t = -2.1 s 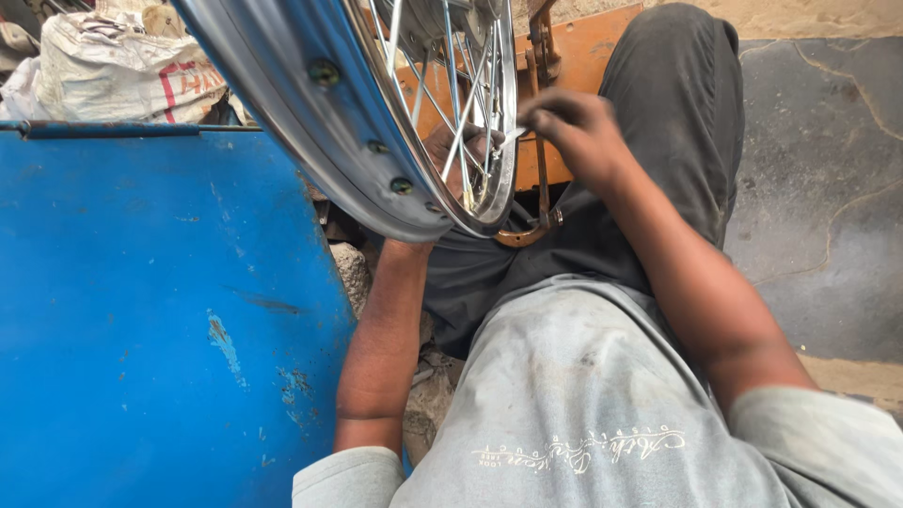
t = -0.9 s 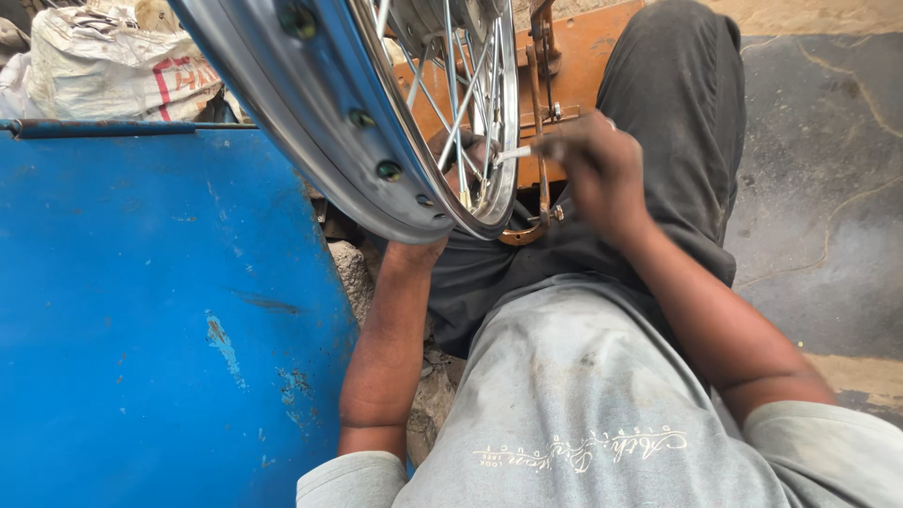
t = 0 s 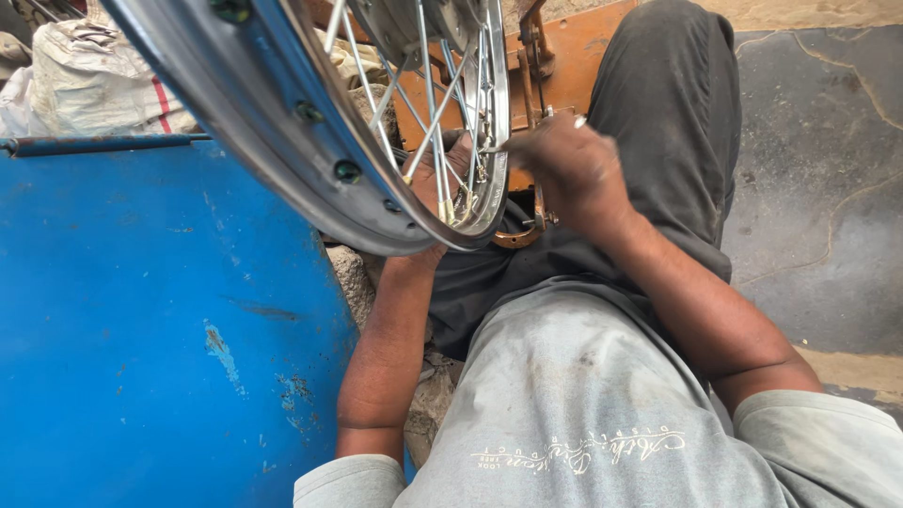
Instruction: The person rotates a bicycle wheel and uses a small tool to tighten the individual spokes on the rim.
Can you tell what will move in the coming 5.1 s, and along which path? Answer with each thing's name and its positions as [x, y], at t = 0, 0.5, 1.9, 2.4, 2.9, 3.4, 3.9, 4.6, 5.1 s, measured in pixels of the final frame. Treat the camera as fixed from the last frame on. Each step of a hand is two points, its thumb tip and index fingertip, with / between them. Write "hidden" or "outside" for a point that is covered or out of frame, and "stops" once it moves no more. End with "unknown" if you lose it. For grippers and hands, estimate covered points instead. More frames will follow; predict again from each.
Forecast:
chrome spoked wheel: [360, 106] [359, 102] [378, 100] [376, 100] [371, 102] [375, 103] stops
small metal spoke wrench: [505, 148] [509, 138] [522, 130] [511, 140] [505, 135] [507, 139] [506, 142] [491, 136] [493, 140]
left hand: [465, 134]/[478, 139] [458, 134]/[478, 136] [468, 129]/[479, 132] [468, 124]/[484, 126] [465, 122]/[480, 123] [464, 125]/[491, 128] [468, 124]/[491, 120] stops
right hand: [514, 150]/[512, 145] [521, 130]/[521, 127] [535, 110]/[523, 112] [537, 142]/[526, 145] [508, 140]/[509, 136] [528, 142]/[522, 145] [522, 146]/[522, 144] [521, 153]/[507, 152] [519, 155]/[502, 154]

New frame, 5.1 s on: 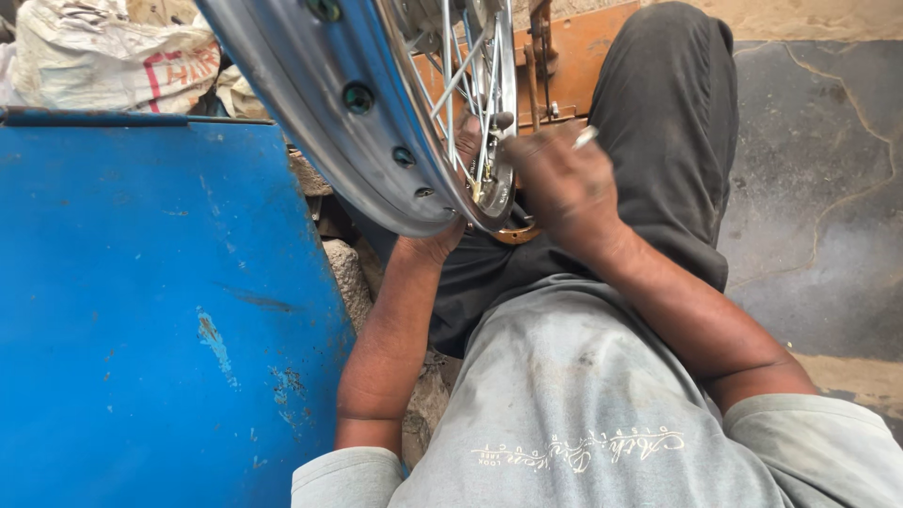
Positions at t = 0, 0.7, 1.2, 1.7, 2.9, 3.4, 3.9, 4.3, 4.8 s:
chrome spoked wheel: [392, 96] [387, 89] [378, 85] [372, 86] [395, 87] [387, 87] [387, 87] [385, 82] [396, 87]
small metal spoke wrench: [504, 137] [504, 163] [506, 131] [507, 161] [519, 135] [521, 151] [517, 160] [540, 132] [518, 131]
left hand: [475, 115]/[501, 116] [467, 135]/[468, 136] [474, 144]/[476, 145] [464, 140]/[468, 138] [465, 191]/[444, 138] [451, 162]/[450, 124] [480, 152]/[482, 132] [456, 148]/[472, 124] [469, 173]/[472, 129]
right hand: [529, 153]/[513, 151] [526, 164]/[509, 157] [514, 110]/[499, 117] [520, 167]/[516, 161] [540, 117]/[533, 118] [533, 154]/[535, 150] [537, 171]/[532, 166] [577, 124]/[566, 121] [532, 112]/[517, 116]

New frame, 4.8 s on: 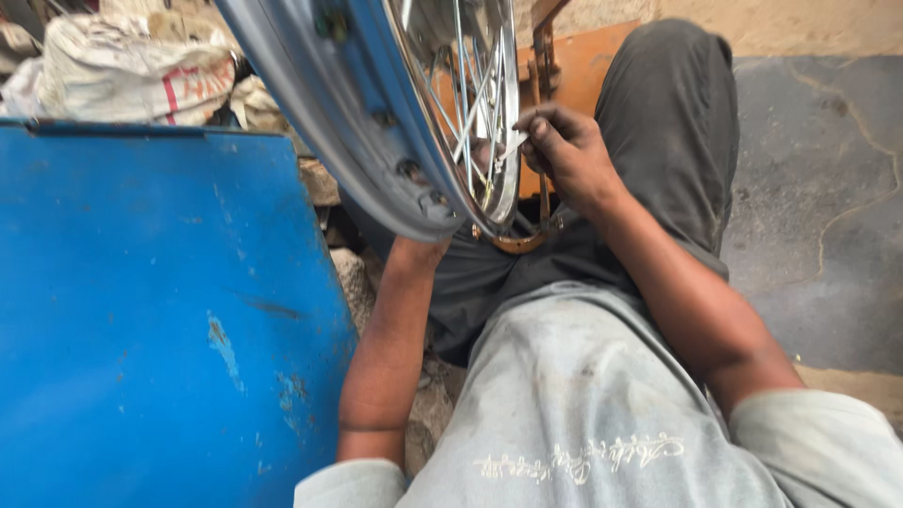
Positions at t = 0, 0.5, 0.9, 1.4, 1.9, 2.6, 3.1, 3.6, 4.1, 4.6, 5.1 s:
small metal spoke wrench: [516, 143] [520, 169] [515, 173] [522, 142] [513, 137] [540, 119] [508, 158] [516, 134] [512, 148] [514, 135] [562, 100]
left hand: [469, 183]/[472, 140] [473, 165]/[470, 134] [479, 160]/[477, 144] [473, 135]/[478, 128] [477, 132]/[478, 128] [479, 131]/[478, 124] [477, 135]/[476, 129] [473, 137]/[477, 129] [461, 135]/[467, 134] [458, 132]/[461, 115] [433, 130]/[448, 111]
right hand: [530, 124]/[515, 128] [532, 170]/[532, 166] [528, 188]/[529, 180] [529, 139]/[537, 133] [554, 109]/[544, 116] [561, 97]/[552, 111] [502, 159]/[508, 155] [535, 117]/[521, 123] [535, 149]/[519, 151] [521, 137]/[526, 135] [595, 87]/[583, 96]

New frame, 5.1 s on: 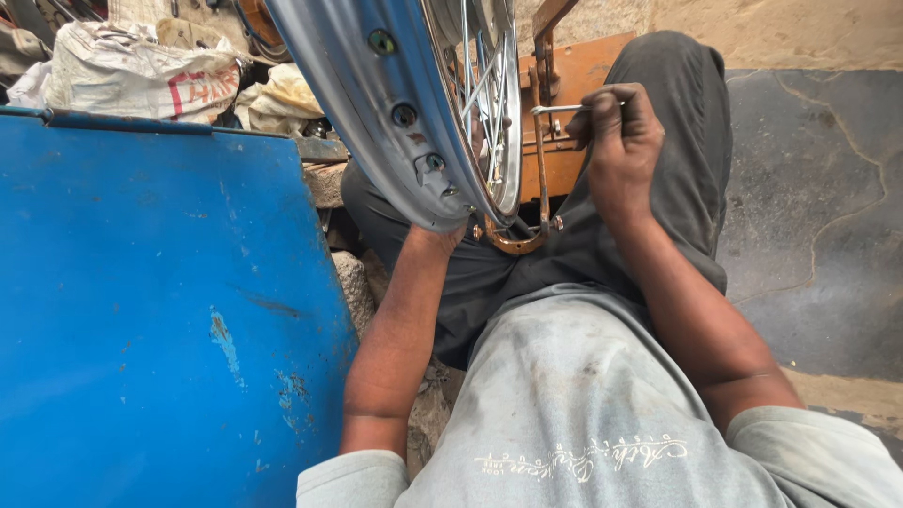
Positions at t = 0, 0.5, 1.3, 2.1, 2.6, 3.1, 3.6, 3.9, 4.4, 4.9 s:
small metal spoke wrench: [567, 109] [529, 137] [511, 164] [517, 158] [502, 161] [521, 179] [516, 136] [538, 159] [519, 171] [536, 157]
left hand: [442, 135]/[457, 118] [472, 141]/[467, 115] [474, 165]/[465, 146] [478, 182]/[475, 168] [480, 174]/[479, 161] [477, 196]/[474, 184] [476, 188]/[477, 173] [484, 158]/[487, 142] [483, 148]/[491, 134] [485, 158]/[496, 140]
right hand: [599, 96]/[587, 105] [550, 121]/[536, 125] [525, 182]/[521, 172] [525, 176]/[522, 160] [519, 195]/[510, 163] [521, 196]/[523, 177] [525, 110]/[507, 118] [553, 156]/[565, 152] [525, 182]/[536, 176] [567, 149]/[561, 154]

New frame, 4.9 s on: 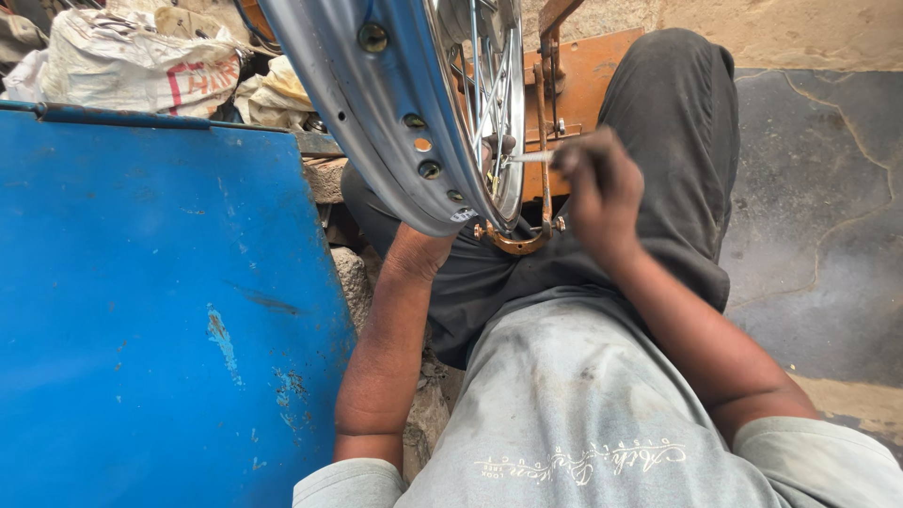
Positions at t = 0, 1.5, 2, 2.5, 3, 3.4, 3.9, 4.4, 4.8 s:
small metal spoke wrench: [539, 157] [526, 124] [522, 138] [521, 139] [543, 123] [535, 130] [514, 144] [512, 152] [554, 113]
left hand: [487, 158]/[499, 139] [469, 130]/[480, 126] [478, 125]/[487, 119] [478, 129]/[486, 120] [480, 126]/[486, 116] [488, 131]/[491, 120] [488, 127]/[487, 117] stops
right hand: [571, 150]/[565, 154] [543, 107]/[534, 109] [527, 143]/[535, 140] [532, 138]/[537, 136] [560, 113]/[561, 111] [545, 117]/[540, 119] [539, 148]/[526, 146] [534, 148]/[520, 151] [580, 99]/[572, 108]

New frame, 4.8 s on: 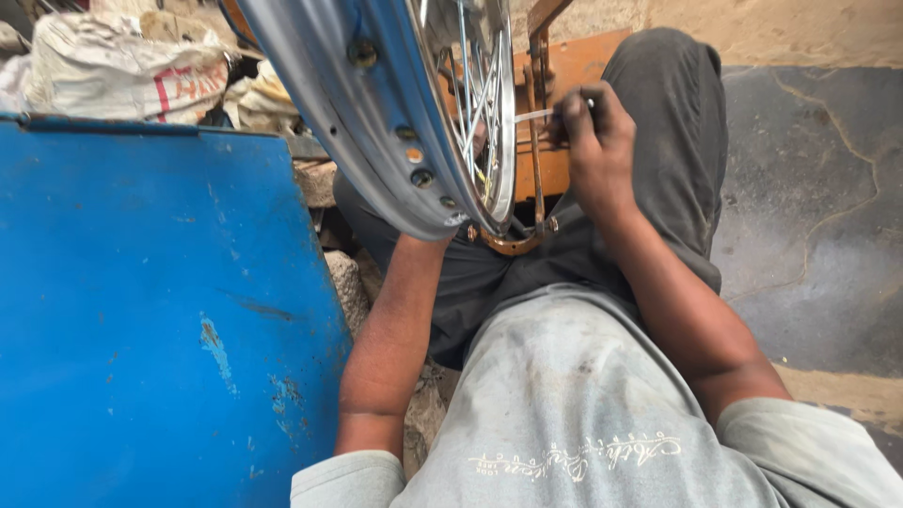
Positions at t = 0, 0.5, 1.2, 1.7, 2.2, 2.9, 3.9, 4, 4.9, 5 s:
small metal spoke wrench: [545, 113] [519, 130] [511, 142] [522, 134] [520, 140] [577, 144] [571, 133] [520, 140] [513, 150] [513, 156]
left hand: [478, 130]/[475, 118] [481, 135]/[475, 124] [480, 137]/[473, 130] [470, 159]/[462, 131] [479, 150]/[470, 141] [475, 145]/[467, 136] [483, 149]/[476, 146] [475, 161]/[468, 144] [466, 154]/[461, 151] [465, 154]/[460, 150]
right hand: [570, 98]/[562, 107] [537, 122]/[535, 119] [509, 143]/[515, 139] [547, 134]/[538, 142] [528, 142]/[538, 137] [504, 157]/[511, 152] [500, 157]/[509, 148] [530, 145]/[532, 136] [521, 161]/[522, 153] [521, 171]/[524, 161]

